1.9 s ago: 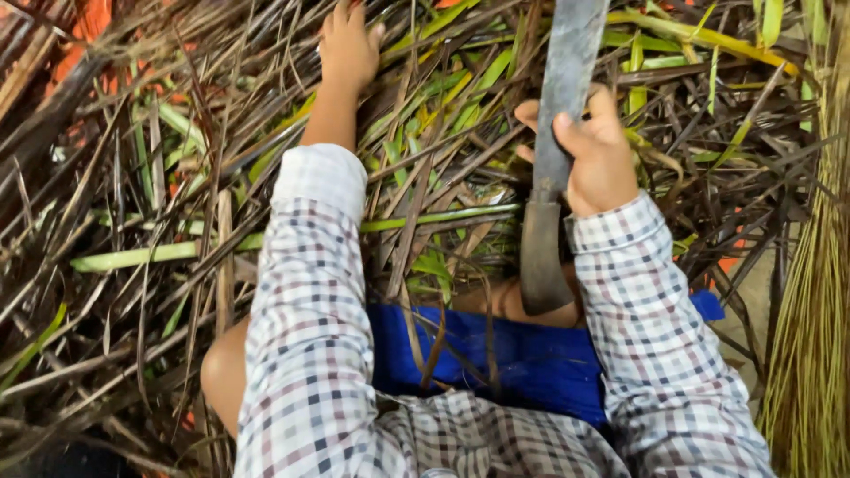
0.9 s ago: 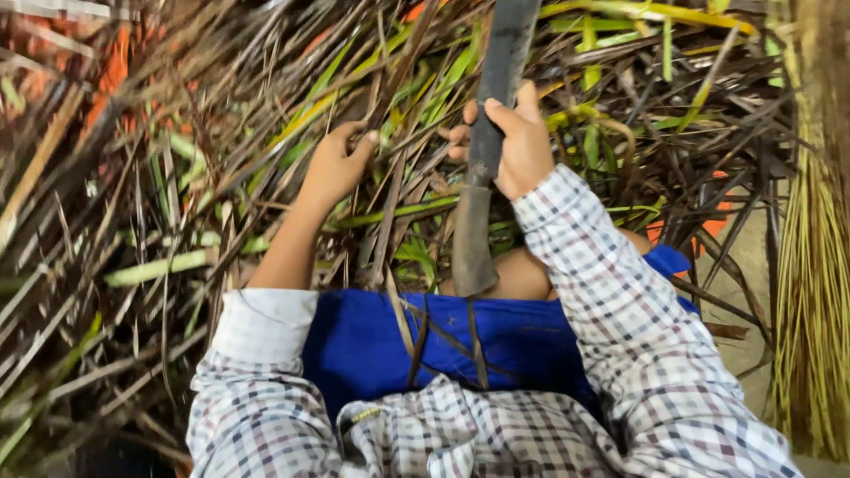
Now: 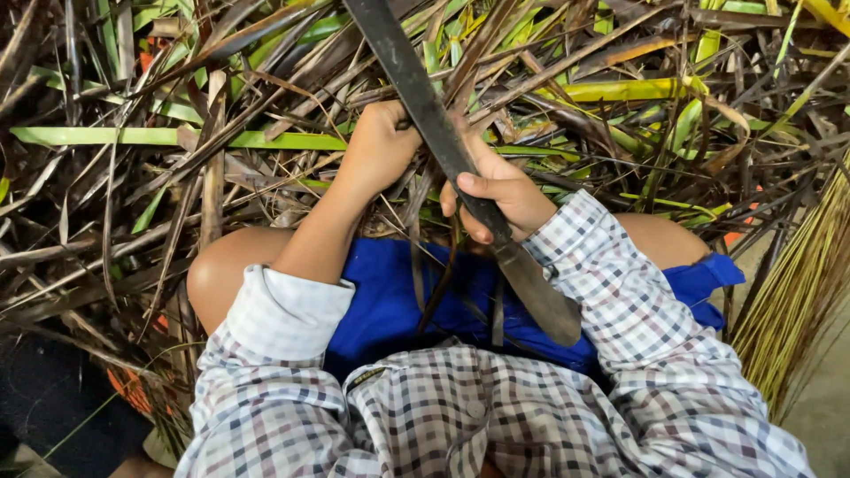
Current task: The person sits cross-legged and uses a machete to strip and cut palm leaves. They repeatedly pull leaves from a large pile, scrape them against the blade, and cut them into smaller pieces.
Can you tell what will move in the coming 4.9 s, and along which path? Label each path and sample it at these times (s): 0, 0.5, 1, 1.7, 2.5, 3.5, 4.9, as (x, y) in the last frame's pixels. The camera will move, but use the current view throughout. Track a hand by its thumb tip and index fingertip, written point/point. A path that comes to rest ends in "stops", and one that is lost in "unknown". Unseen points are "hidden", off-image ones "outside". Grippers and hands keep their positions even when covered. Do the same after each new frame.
machete: (436, 130) (433, 119) (448, 142) (453, 149) (455, 154) (473, 150) (487, 105)
brown palm leaflet with thin midrib: (481, 50) (490, 61) (478, 70) (479, 75) (483, 83) (506, 74) (510, 70)
left hand: (431, 114)/(437, 113) (443, 128)/(444, 135) (442, 131)/(440, 131) (440, 127)/(434, 124) (441, 128)/(432, 141) (445, 135)/(444, 131) (431, 147)/(428, 144)
right hand: (459, 176)/(448, 116) (459, 162)/(450, 117) (466, 165)/(449, 119) (464, 170)/(453, 115) (468, 173)/(449, 120) (491, 163)/(463, 114) (488, 126)/(494, 73)

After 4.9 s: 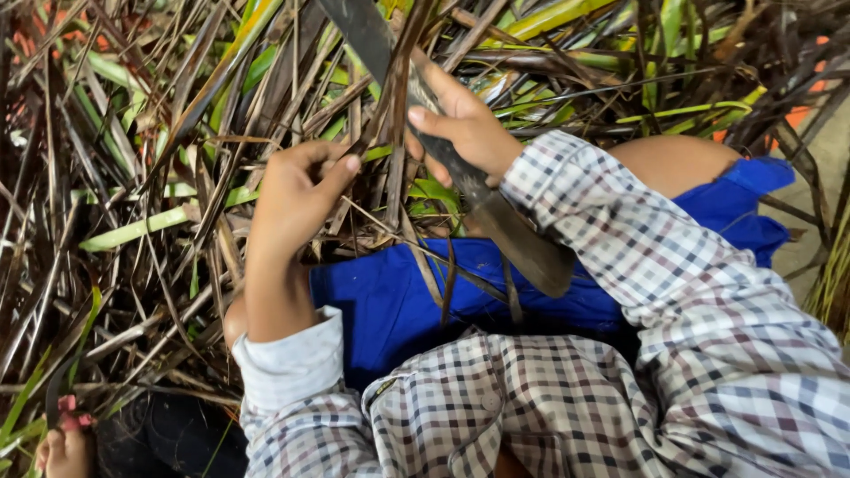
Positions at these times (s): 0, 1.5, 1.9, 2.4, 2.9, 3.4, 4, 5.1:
machete: (405, 90) (486, 46) (492, 19) (522, 10) (326, 126) (306, 160) (339, 158) (332, 166)
brown palm leaflet with thin midrib: (409, 46) (350, 87) (321, 123) (373, 99) (523, 38) (506, 87) (496, 100) (454, 93)
left hand: (356, 160)/(358, 155) (160, 317)/(154, 312) (108, 335)/(107, 336) (210, 269)/(217, 286) (339, 139)/(355, 120) (360, 177)/(378, 167) (377, 190)/(405, 169) (364, 188)/(386, 204)
right hand: (409, 115)/(405, 51) (484, 30)/outside (488, 25)/outside outside (425, 234)/(387, 147) (411, 253)/(371, 213) (424, 237)/(380, 191) (432, 243)/(381, 214)

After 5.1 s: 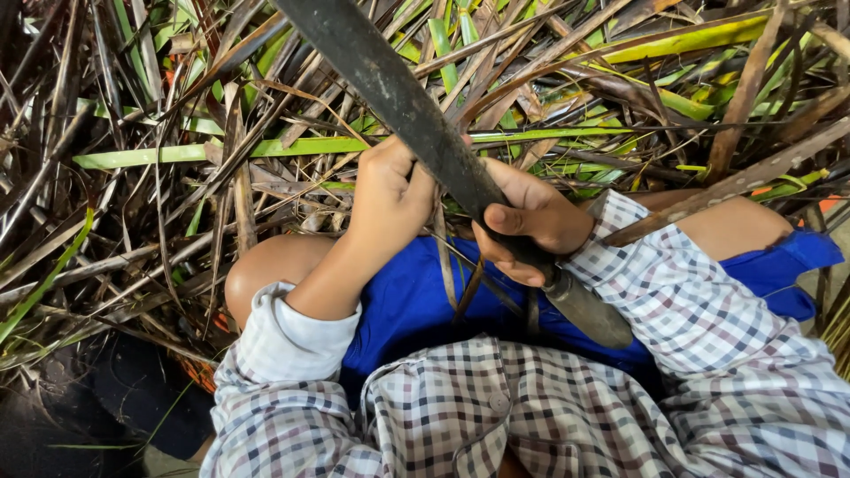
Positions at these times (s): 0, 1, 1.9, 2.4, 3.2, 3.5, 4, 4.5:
machete: (409, 113) (418, 118) (412, 116) (529, 93) (435, 108) (480, 95) (580, 92) (651, 68)
brown palm leaflet with thin midrib: (558, 66) (567, 83) (547, 74) (540, 59) (532, 74) (536, 53) (547, 52) (540, 26)
left hand: (438, 140)/(453, 163) (436, 155)/(443, 167) (416, 158)/(404, 185) (436, 157)/(441, 143) (438, 138)/(440, 134) (431, 136)/(432, 143) (418, 133)/(418, 136) (355, 111)/(356, 112)
right hand: (488, 211)/(442, 174) (491, 204)/(449, 129) (479, 209)/(448, 119) (537, 128)/(527, 49) (483, 203)/(467, 106) (503, 172)/(497, 75) (572, 99)/(590, 4) (636, 62)/outside

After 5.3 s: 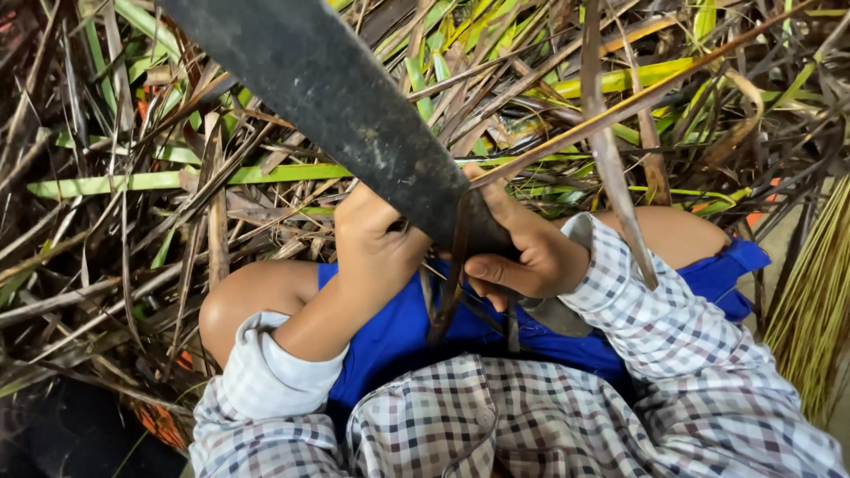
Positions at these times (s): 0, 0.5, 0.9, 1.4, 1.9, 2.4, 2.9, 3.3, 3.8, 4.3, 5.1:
machete: (359, 126) (355, 131) (364, 122) (546, 73) (654, 70) (576, 46) (634, 50) (671, 30) (711, 19) (729, 17) (653, 32)
brown palm leaflet with thin midrib: (604, 119) (587, 104) (573, 86) (637, 55) (576, 92) (668, 59) (701, 58) (697, 56) (588, 95) (582, 78) (345, 160)
left hand: (434, 198)/(435, 203) (427, 203)/(432, 203) (433, 208)/(431, 220) (448, 212)/(452, 210) (432, 202)/(433, 199) (427, 204)/(430, 200) (404, 201)/(405, 194) (378, 205)/(383, 197) (347, 210)/(353, 204) (318, 205)/(323, 199) (288, 81)/(281, 63)
right hand: (474, 267)/(456, 173) (467, 265)/(456, 163) (483, 264)/(475, 157) (570, 201)/(613, 76) (626, 171)/(719, 29) (592, 204)/(617, 72) (631, 188)/(675, 47) (653, 174)/(719, 33) (679, 153)/(754, 21) (696, 125)/outside (624, 51)/outside

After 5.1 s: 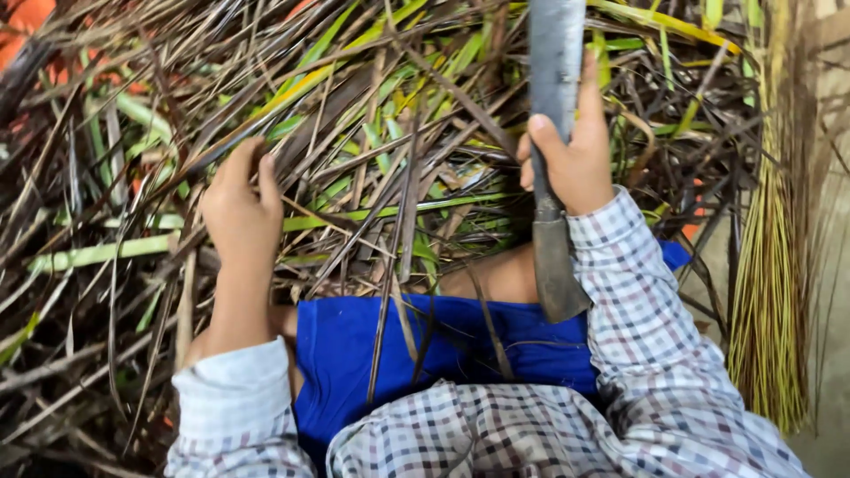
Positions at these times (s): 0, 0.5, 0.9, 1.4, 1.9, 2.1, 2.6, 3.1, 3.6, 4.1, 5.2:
machete: (554, 100) (523, 108) (477, 133) (330, 178) (506, 152) (463, 161) (336, 191) (373, 178) (479, 158) (512, 147) (560, 146)
brown palm leaflet with thin midrib: (319, 219) (221, 151) (320, 144) (436, 136) (544, 129) (525, 138) (544, 158) (519, 153) (518, 144) (548, 131) (470, 152)
left hand: (266, 158)/(261, 144) (294, 175)/(276, 171) (229, 158)/(230, 137) (395, 239)/(397, 225) (402, 242)/(406, 232) (394, 240)/(399, 231) (383, 241)/(379, 264) (389, 243)/(394, 239) (386, 241)/(395, 236) (367, 234)/(375, 230) (240, 209)/(254, 203)
right hand: (534, 115)/(587, 50) (508, 130)/(529, 80) (470, 181)/(479, 127) (429, 268)/(414, 191) (517, 207)/(535, 120) (488, 238)/(507, 147) (436, 288)/(424, 211) (452, 271)/(441, 195) (503, 225)/(514, 148) (533, 216)/(548, 134) (566, 211)/(592, 126)

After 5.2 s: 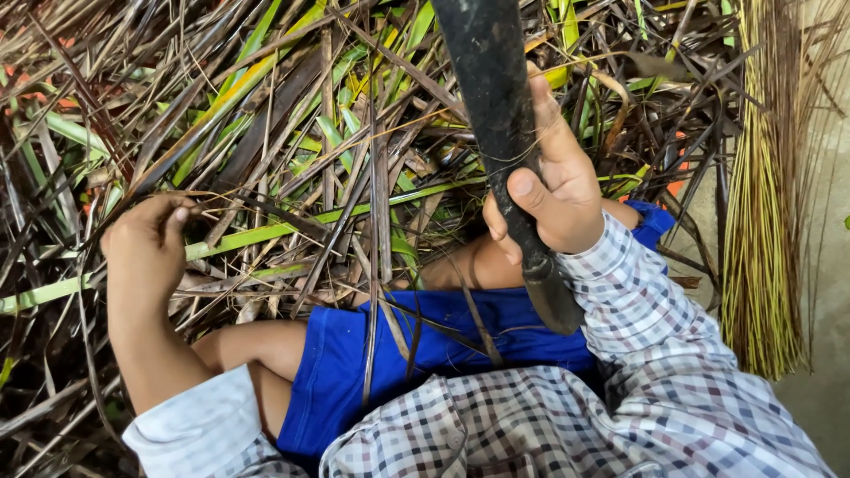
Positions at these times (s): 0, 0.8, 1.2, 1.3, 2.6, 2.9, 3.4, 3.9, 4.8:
machete: (499, 106) (347, 154) (315, 166) (317, 160) (342, 150) (348, 143) (309, 177) (307, 184) (308, 187)
brown palm leaflet with thin midrib: (425, 122) (438, 156) (424, 164) (427, 162) (417, 182) (354, 210) (415, 189) (403, 190) (405, 197)
left hand: (181, 215)/(197, 206) (325, 228)/(334, 219) (325, 230)/(332, 226) (313, 232)/(326, 221) (286, 252)/(295, 236) (274, 245)/(288, 227) (325, 237)/(322, 231) (322, 240)/(318, 234) (318, 240)/(326, 250)
right hand: (514, 178)/(533, 79) (430, 252)/(423, 156) (420, 265)/(401, 176) (422, 264)/(402, 175) (430, 257)/(410, 164) (432, 254)/(417, 157) (413, 278)/(396, 179) (410, 280)/(387, 188) (407, 286)/(390, 190)

